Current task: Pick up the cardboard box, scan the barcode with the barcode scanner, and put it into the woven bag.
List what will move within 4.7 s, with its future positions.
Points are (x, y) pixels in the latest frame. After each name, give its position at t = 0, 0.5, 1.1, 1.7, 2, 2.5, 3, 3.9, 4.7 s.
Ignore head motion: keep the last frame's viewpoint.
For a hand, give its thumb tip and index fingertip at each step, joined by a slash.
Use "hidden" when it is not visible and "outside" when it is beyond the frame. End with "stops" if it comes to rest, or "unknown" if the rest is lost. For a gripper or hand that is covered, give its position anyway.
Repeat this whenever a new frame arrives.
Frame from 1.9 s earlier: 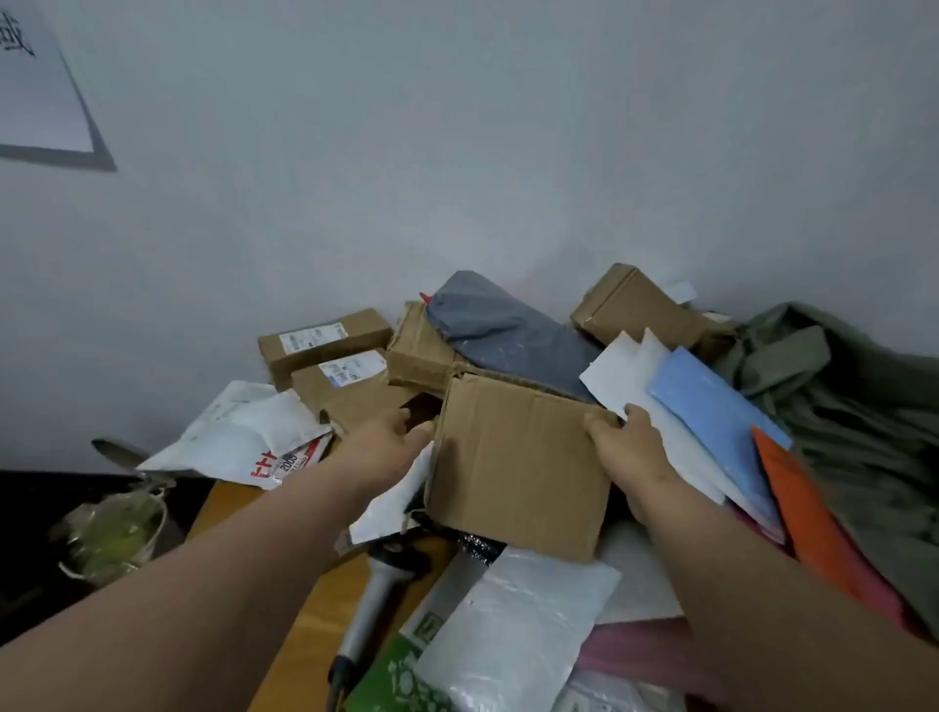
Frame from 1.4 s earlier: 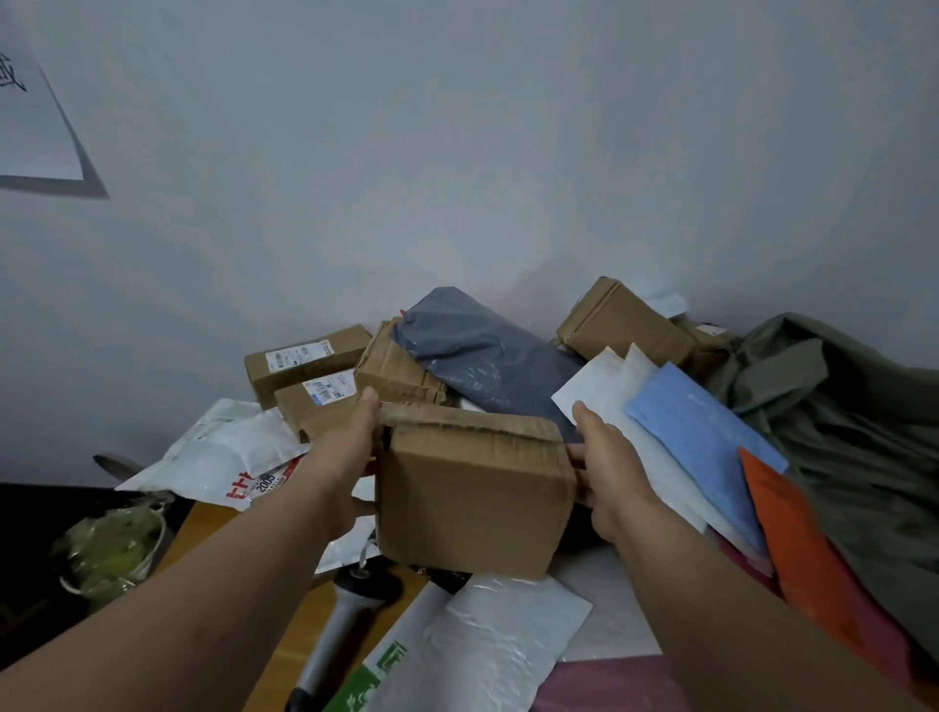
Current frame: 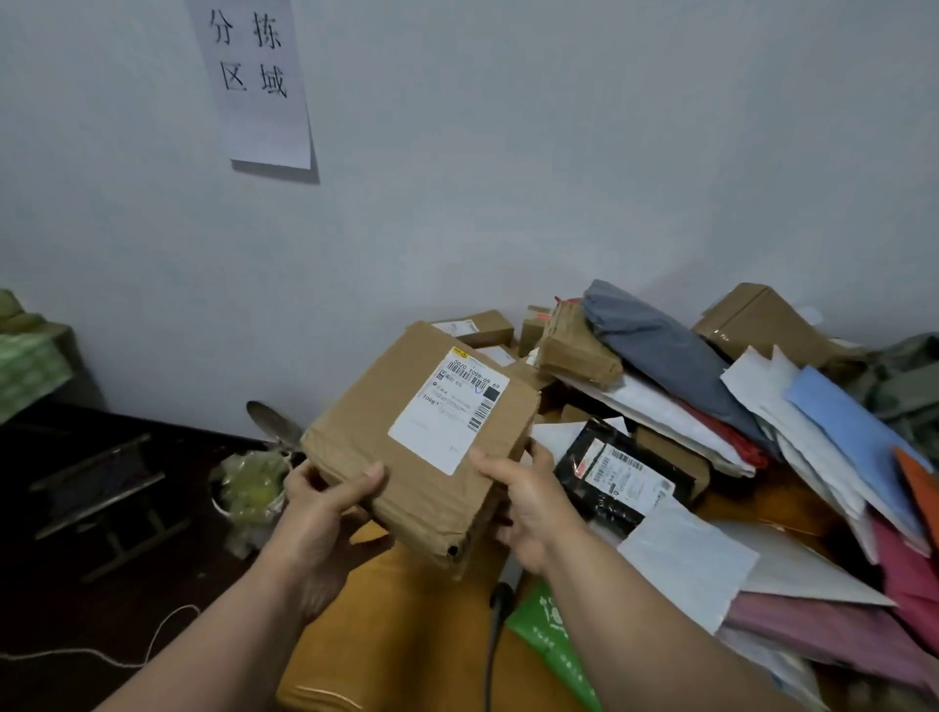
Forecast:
square cardboard box: (423, 440) (418, 478) (387, 503) (359, 503) (349, 516) (378, 541) (382, 534) (416, 540) (699, 495)
gray barcode scanner: (509, 575) (509, 575) (529, 557) (505, 563) (485, 552) (530, 574) (538, 563) (566, 559) (893, 600)
left hand: (390, 473)/(343, 441) (389, 536)/(378, 515) (353, 574)/(361, 543) (324, 574)/(326, 527) (320, 613)/(315, 532) (344, 640)/(330, 546) (345, 626)/(328, 538) (379, 623)/(350, 536) (625, 541)/(603, 491)
right hand: (458, 453)/(500, 436) (524, 481)/(519, 489) (506, 552)/(516, 564) (464, 563)/(474, 553) (435, 560)/(445, 584) (491, 596)/(499, 636) (497, 582)/(507, 628) (535, 573)/(538, 618) (874, 629)/(869, 603)

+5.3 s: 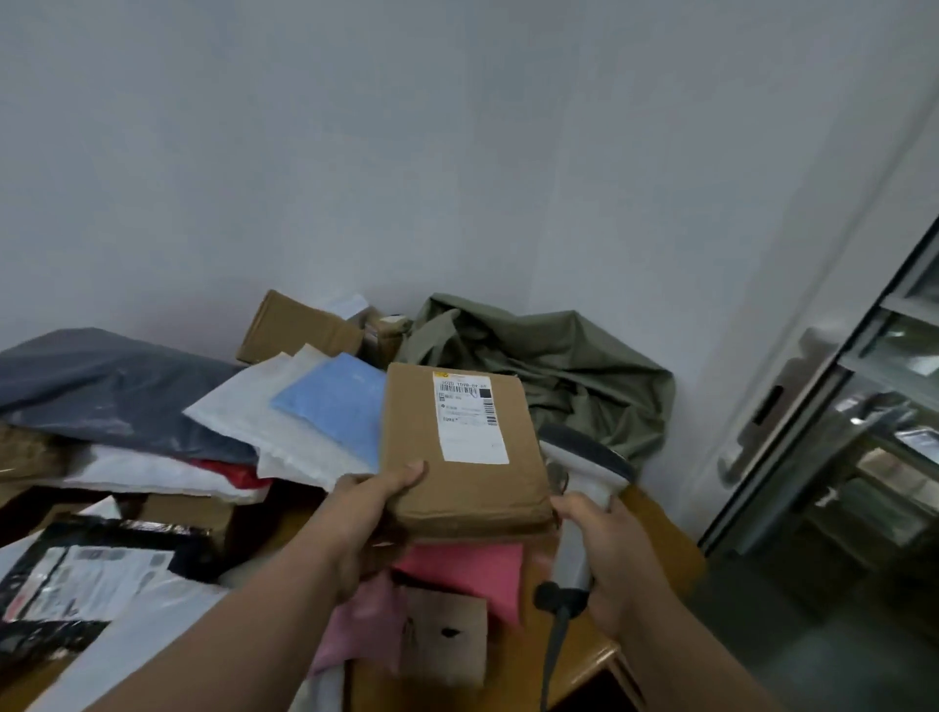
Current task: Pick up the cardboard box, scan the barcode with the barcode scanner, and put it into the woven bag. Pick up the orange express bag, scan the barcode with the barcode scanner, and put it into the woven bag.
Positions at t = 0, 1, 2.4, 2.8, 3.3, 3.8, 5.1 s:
square cardboard box: (462, 449) (512, 363) (509, 379) stops
gray barcode scanner: (581, 496) (560, 370) (494, 457) (486, 441) (508, 355) (467, 360) (376, 441)
orange express bag: hidden hidden (450, 444) (458, 416) (531, 305) (392, 404) (229, 408)
left hand: (428, 461)/(410, 477) (488, 366)/(458, 364) (410, 492)/(384, 497) (414, 474)/(425, 464) (498, 425)/(484, 388) (314, 436)/(314, 432) (167, 419)/(175, 410)
right hand: (549, 501)/(549, 494) (545, 372)/(548, 372) (472, 468)/(477, 457) (469, 452)/(471, 443) (464, 380)/(473, 356) (421, 414)/(396, 393) (342, 454)/(368, 489)

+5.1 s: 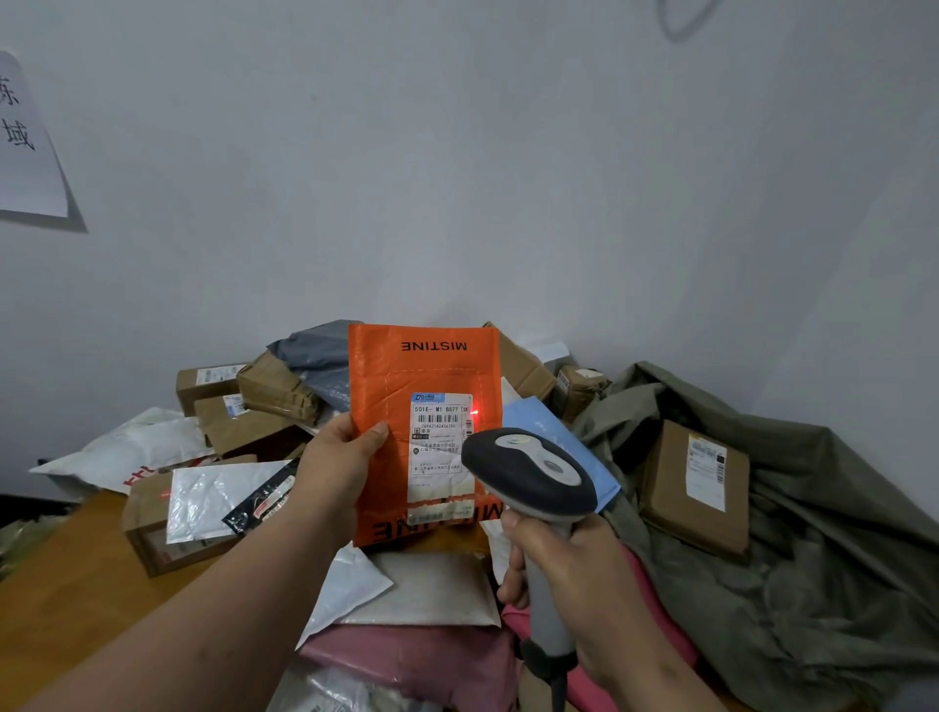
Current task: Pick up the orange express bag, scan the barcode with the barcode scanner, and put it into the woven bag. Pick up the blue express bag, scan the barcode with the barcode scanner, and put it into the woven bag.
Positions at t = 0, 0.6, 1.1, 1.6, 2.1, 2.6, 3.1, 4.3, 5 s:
gray barcode scanner: (537, 517) (556, 505) (720, 558) (868, 565) (853, 540) (818, 514) (673, 497) (635, 458) (617, 499)
orange express bag: (424, 432) (437, 436) (577, 495) (771, 508) stops
blue express bag: (565, 440) (565, 440) (565, 440) (565, 440) (565, 440) (565, 440) (565, 440) (581, 396) (459, 420)
left hand: (381, 419)/(388, 413) (398, 422)/(403, 415) (535, 471)/(540, 459) (774, 488)/(744, 461) (767, 487)/(758, 467) (707, 461)/(692, 446) (509, 457)/(499, 435) (491, 397)/(498, 390) (432, 427)/(453, 407)
right hand: (501, 514)/(515, 565) (520, 517)/(521, 534) (676, 557)/(680, 564) (831, 560)/(828, 556) (829, 534)/(826, 536) (792, 516)/(791, 512) (640, 496)/(644, 510) (610, 456)/(611, 463) (580, 479)/(568, 475)

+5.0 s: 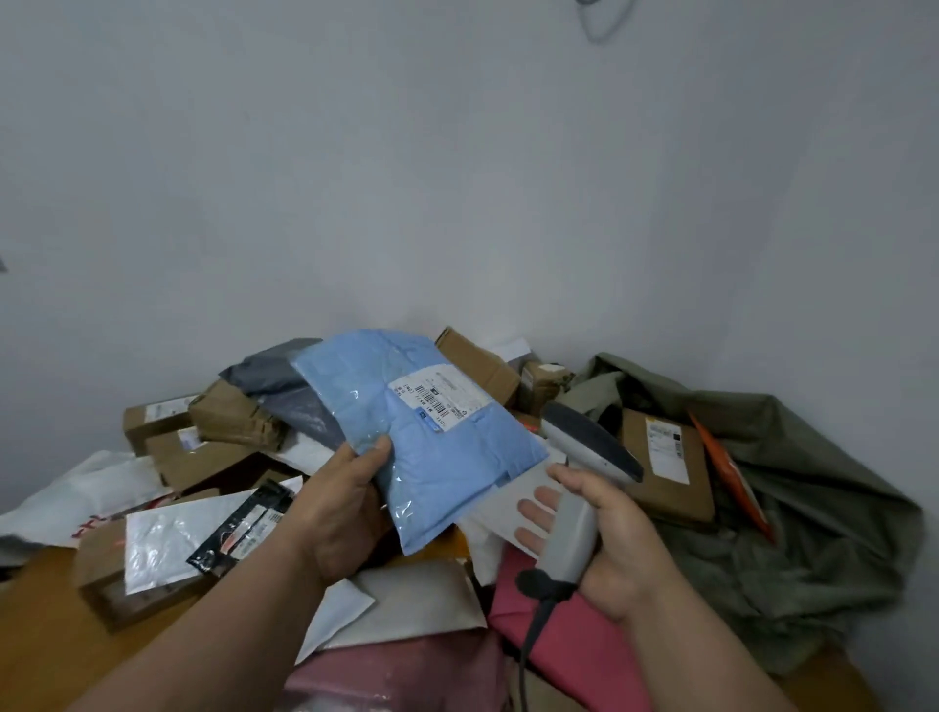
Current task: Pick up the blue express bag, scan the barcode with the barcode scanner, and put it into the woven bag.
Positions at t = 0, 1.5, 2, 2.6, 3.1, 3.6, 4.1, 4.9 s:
gray barcode scanner: (582, 487) (547, 520) (519, 527) (516, 524) (516, 516) (607, 528) (744, 489) (739, 470)
blue express bag: (415, 429) (447, 436) (409, 432) (403, 436) (406, 443) (477, 470) (634, 463) (695, 443)
left hand: (395, 438)/(416, 415) (444, 496)/(445, 464) (364, 461)/(365, 441) (356, 461)/(355, 441) (364, 466)/(365, 445) (440, 477)/(444, 456) (611, 442)/(608, 431) (661, 434)/(660, 428)
right hand: (546, 473)/(535, 470) (498, 533)/(504, 513) (479, 543)/(508, 515) (477, 539)/(495, 514) (485, 536)/(509, 521) (570, 529)/(571, 538) (712, 484)/(712, 486) (715, 469)/(714, 473)

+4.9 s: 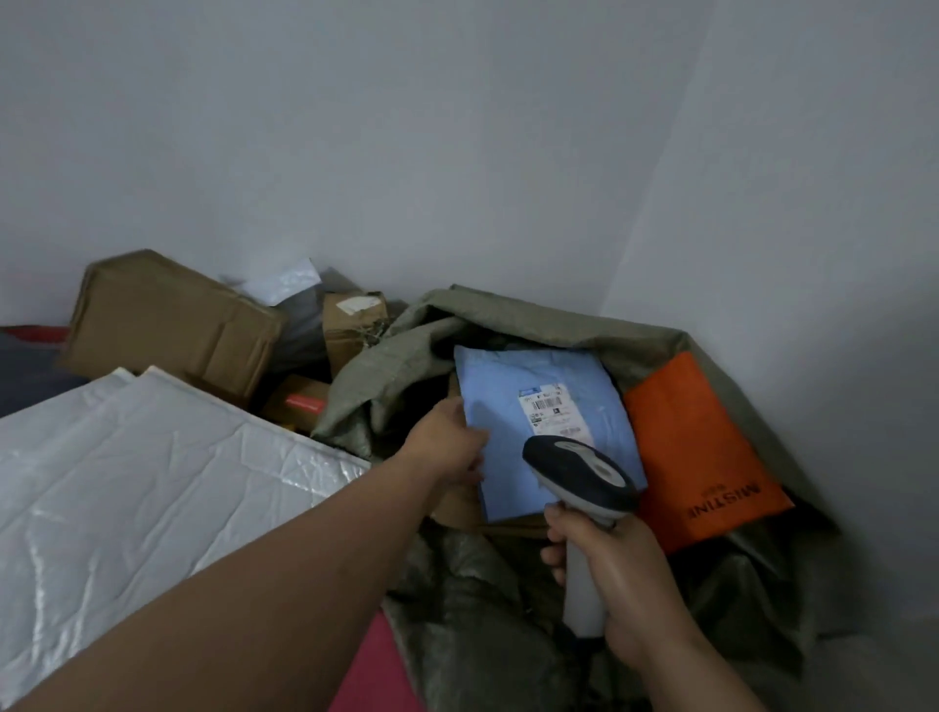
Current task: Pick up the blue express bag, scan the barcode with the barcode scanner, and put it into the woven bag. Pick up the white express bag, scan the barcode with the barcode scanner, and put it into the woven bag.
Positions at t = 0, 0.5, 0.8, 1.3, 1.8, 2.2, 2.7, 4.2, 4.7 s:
gray barcode scanner: (581, 506) (260, 673) outside (112, 689) (154, 589) outside hidden hidden hidden
white express bag with cream flap: (161, 506) (161, 506) (161, 506) (141, 533) (93, 503) outside hidden hidden hidden
left hand: (481, 430)/(484, 417) (0, 532)/(35, 527) outside (29, 688)/(100, 562) outside outside unknown
right hand: (541, 509)/(544, 509) (198, 676)/(206, 681) outside (48, 695)/(70, 694) (99, 588)/(109, 603) outside unknown

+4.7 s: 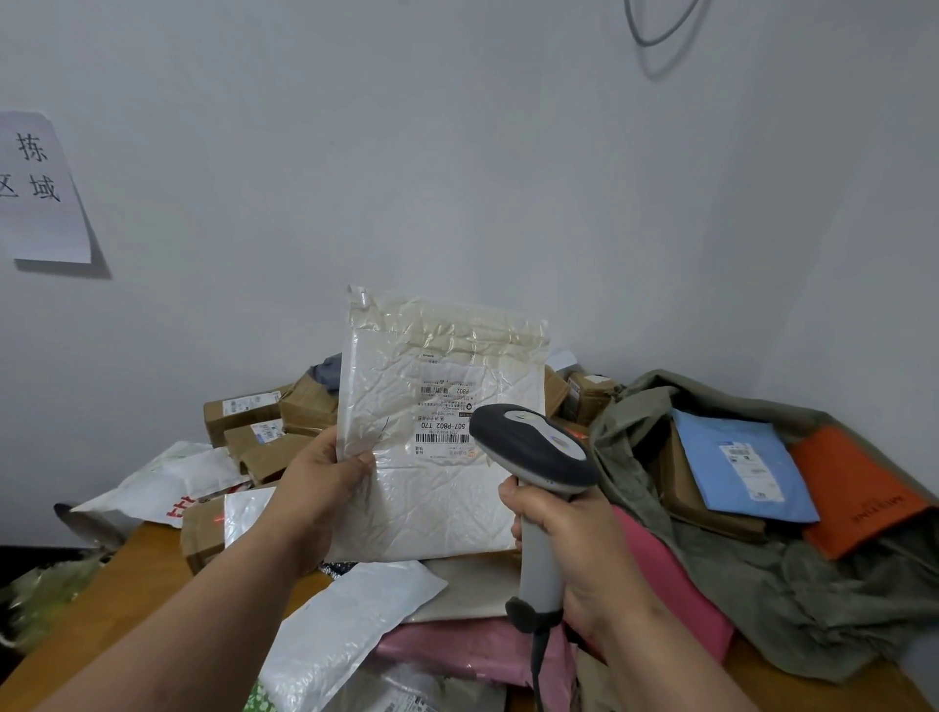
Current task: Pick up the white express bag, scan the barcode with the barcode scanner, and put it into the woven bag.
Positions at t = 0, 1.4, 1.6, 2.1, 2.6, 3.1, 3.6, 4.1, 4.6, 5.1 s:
gray barcode scanner: (537, 484) (824, 485) (828, 493) (779, 479) (614, 482) (580, 479) (595, 453) (575, 451) (482, 495) (511, 479)
white express bag with cream flap: (442, 426) (745, 452) (747, 485) (766, 496) stops
white express bag with yellow-marked label: (534, 451) (534, 451) (534, 451) (534, 451) (534, 451) (514, 445) (506, 426) (452, 381) (425, 420) (386, 534)
left hand: (372, 443)/(376, 427) (720, 437)/(697, 416) (717, 460)/(703, 434) (679, 447)/(677, 441) (492, 452)/(490, 435) (481, 467)/(498, 426) (471, 411)/(480, 394) (395, 396)/(404, 387) (331, 410)/(344, 414) (358, 431)/(344, 436)
right hand: (495, 490)/(504, 481) (798, 485)/(799, 482) (801, 494)/(804, 494) (755, 480)/(755, 479) (586, 485)/(587, 495) (555, 480)/(557, 481) (572, 453)/(575, 455) (546, 451)/(547, 449) (446, 500)/(452, 496) (466, 500)/(489, 457)

